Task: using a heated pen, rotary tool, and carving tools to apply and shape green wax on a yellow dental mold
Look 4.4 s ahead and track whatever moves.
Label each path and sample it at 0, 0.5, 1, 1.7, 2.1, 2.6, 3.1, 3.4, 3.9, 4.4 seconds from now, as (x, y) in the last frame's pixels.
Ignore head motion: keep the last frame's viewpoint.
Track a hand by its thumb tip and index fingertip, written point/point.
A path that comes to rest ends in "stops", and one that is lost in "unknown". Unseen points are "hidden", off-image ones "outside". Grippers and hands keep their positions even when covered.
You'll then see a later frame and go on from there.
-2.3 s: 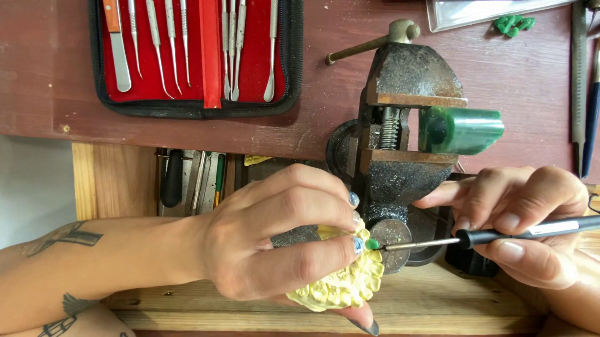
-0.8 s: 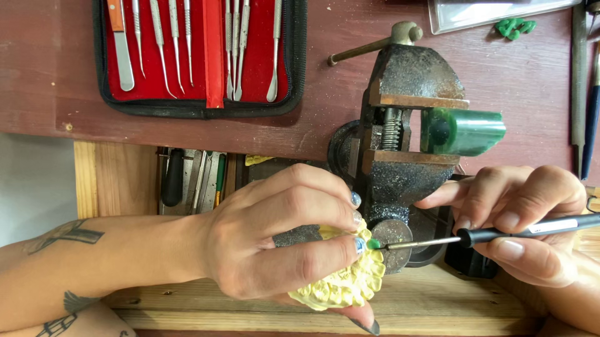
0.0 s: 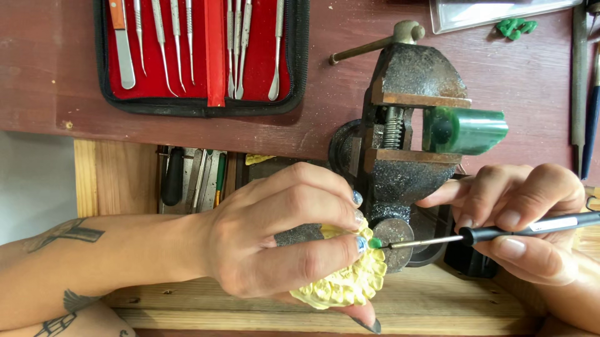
left hand: (369, 327)/(354, 247) (370, 327)/(351, 248) (368, 316)/(348, 253) (359, 309)/(343, 256) (356, 307)/(343, 255) (321, 272)/(341, 258) (329, 259)/(341, 259) (337, 260)/(340, 258) (334, 266)/(339, 264) (336, 263)/(337, 262)

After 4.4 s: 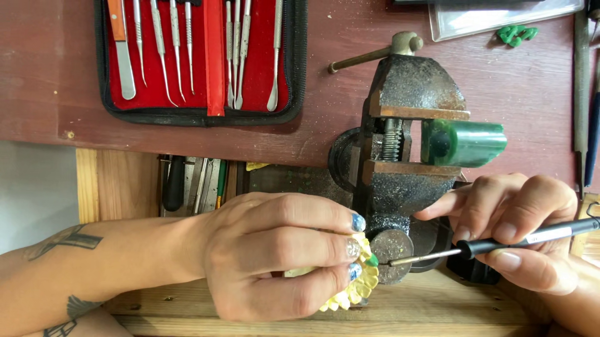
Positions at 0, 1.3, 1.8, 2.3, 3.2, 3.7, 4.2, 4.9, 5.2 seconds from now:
yellow dental mold with green wax: (356, 285) (358, 284) (358, 284) (354, 283) (271, 318) (262, 295) (230, 292) (139, 321) (145, 322)
black heated wax pen: (511, 241) (514, 242) (514, 241) (531, 224) (509, 211) (504, 209) (497, 204) (484, 197) (482, 196)
left hand: (333, 275)/(335, 273) (336, 272)/(335, 270) (333, 274)/(336, 271) (340, 269)/(340, 268) (218, 333)/(270, 287) (216, 286)/(277, 253) (213, 259)/(255, 246) (163, 323)/(242, 277) outside/(321, 291)
right hand: (497, 254)/(508, 236) (496, 255)/(508, 236) (498, 254)/(509, 236) (525, 239)/(525, 219) (513, 226)/(513, 205) (509, 221)/(511, 203) (508, 213)/(511, 196) (507, 203)/(494, 196) (502, 191)/(484, 193)

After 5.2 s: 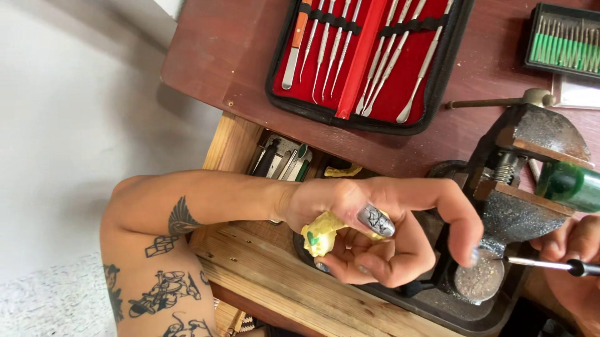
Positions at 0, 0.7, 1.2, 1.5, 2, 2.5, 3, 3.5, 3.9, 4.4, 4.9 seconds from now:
yellow dental mold with green wax: (326, 229) (323, 234) (412, 229) (414, 268) (408, 264) (417, 254) (422, 246) (421, 237) (415, 230) (421, 230) (422, 230)
black heated wax pen: (574, 267) (575, 268) (599, 273) outside outside outside outside outside outside outside outside
left hand: (369, 231)/(453, 257) (377, 246)/(463, 273) (397, 235)/(405, 190) outside/(384, 283) (415, 329)/(429, 265) outside/(406, 264) (391, 324)/(412, 229) (402, 302)/(413, 218) (409, 296)/(410, 212) (422, 283)/(416, 210) (424, 280)/(419, 211)
right hand: outside/(576, 265) (599, 269)/(574, 265) outside outside outside outside outside outside outside outside outside

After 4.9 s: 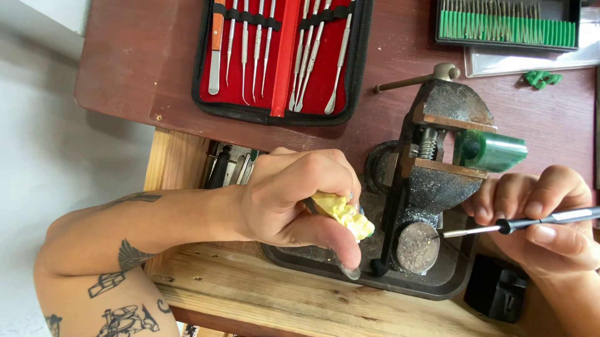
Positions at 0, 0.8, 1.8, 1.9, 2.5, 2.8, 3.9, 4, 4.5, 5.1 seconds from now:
yellow dental mold with green wax: (344, 214) (329, 241) (383, 212) (379, 212) (374, 220) (387, 258) (378, 226) (385, 223) stops
black heated wax pen: (530, 222) outside outside outside outside outside outside outside hidden hidden
thin steel carving tool: hidden (455, 128) (455, 128) (455, 128) (455, 128) (469, 128) outside outside (566, 257) (542, 239)
left hand: (350, 263)/(340, 196) (313, 266)/(316, 212) (381, 232)/(372, 185) (374, 232)/(370, 186) (377, 271)/(387, 183) (392, 302)/(411, 257) (388, 278)/(403, 237) (393, 270)/(407, 231) (388, 265)/(404, 222) (389, 265)/(406, 218)
right hand: (537, 235)/(533, 217) outside outside outside (593, 184)/(593, 172) (499, 173)/(517, 168) outside outside (481, 273)/(490, 260) (459, 258)/(470, 248)

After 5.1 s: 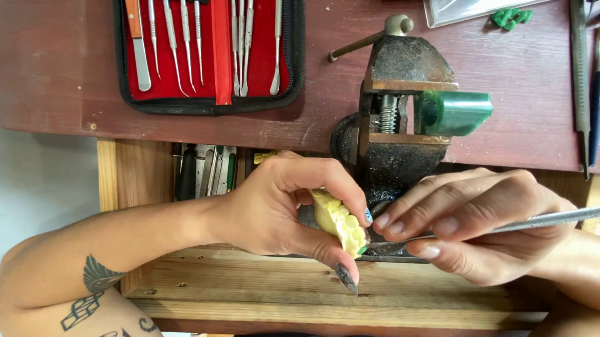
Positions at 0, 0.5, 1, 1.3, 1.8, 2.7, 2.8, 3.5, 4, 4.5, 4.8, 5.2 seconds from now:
thin steel carving tool: (502, 227) (498, 221) (499, 220) (498, 219) (499, 219) (500, 217) (501, 217) stops
right hand: (421, 253)/(428, 244) (417, 251)/(425, 238) (415, 252)/(423, 239) (415, 251)/(423, 239) (416, 248)/(415, 244) (419, 247)/(413, 244) (419, 248)/(414, 243) (421, 247)/(432, 232) (423, 249)/(433, 232) (421, 248)/(421, 239) (420, 248)/(426, 234) (421, 246)/(428, 233)

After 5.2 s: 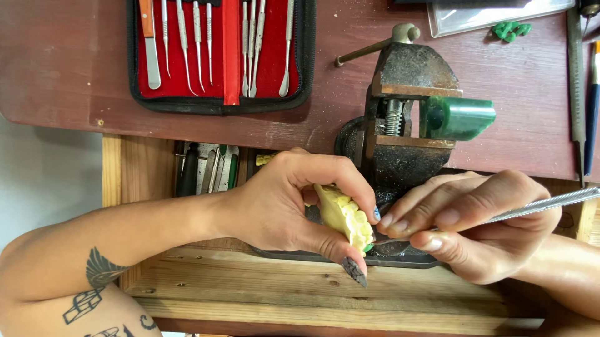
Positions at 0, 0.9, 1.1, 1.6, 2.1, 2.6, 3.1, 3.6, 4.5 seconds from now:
right hand: (425, 244)/(431, 231) (426, 246)/(423, 239) (424, 245)/(428, 236) (419, 246)/(427, 236) (428, 245)/(427, 238) (427, 243)/(433, 230) (425, 244)/(425, 236) (428, 241)/(424, 241) (428, 240)/(428, 240)

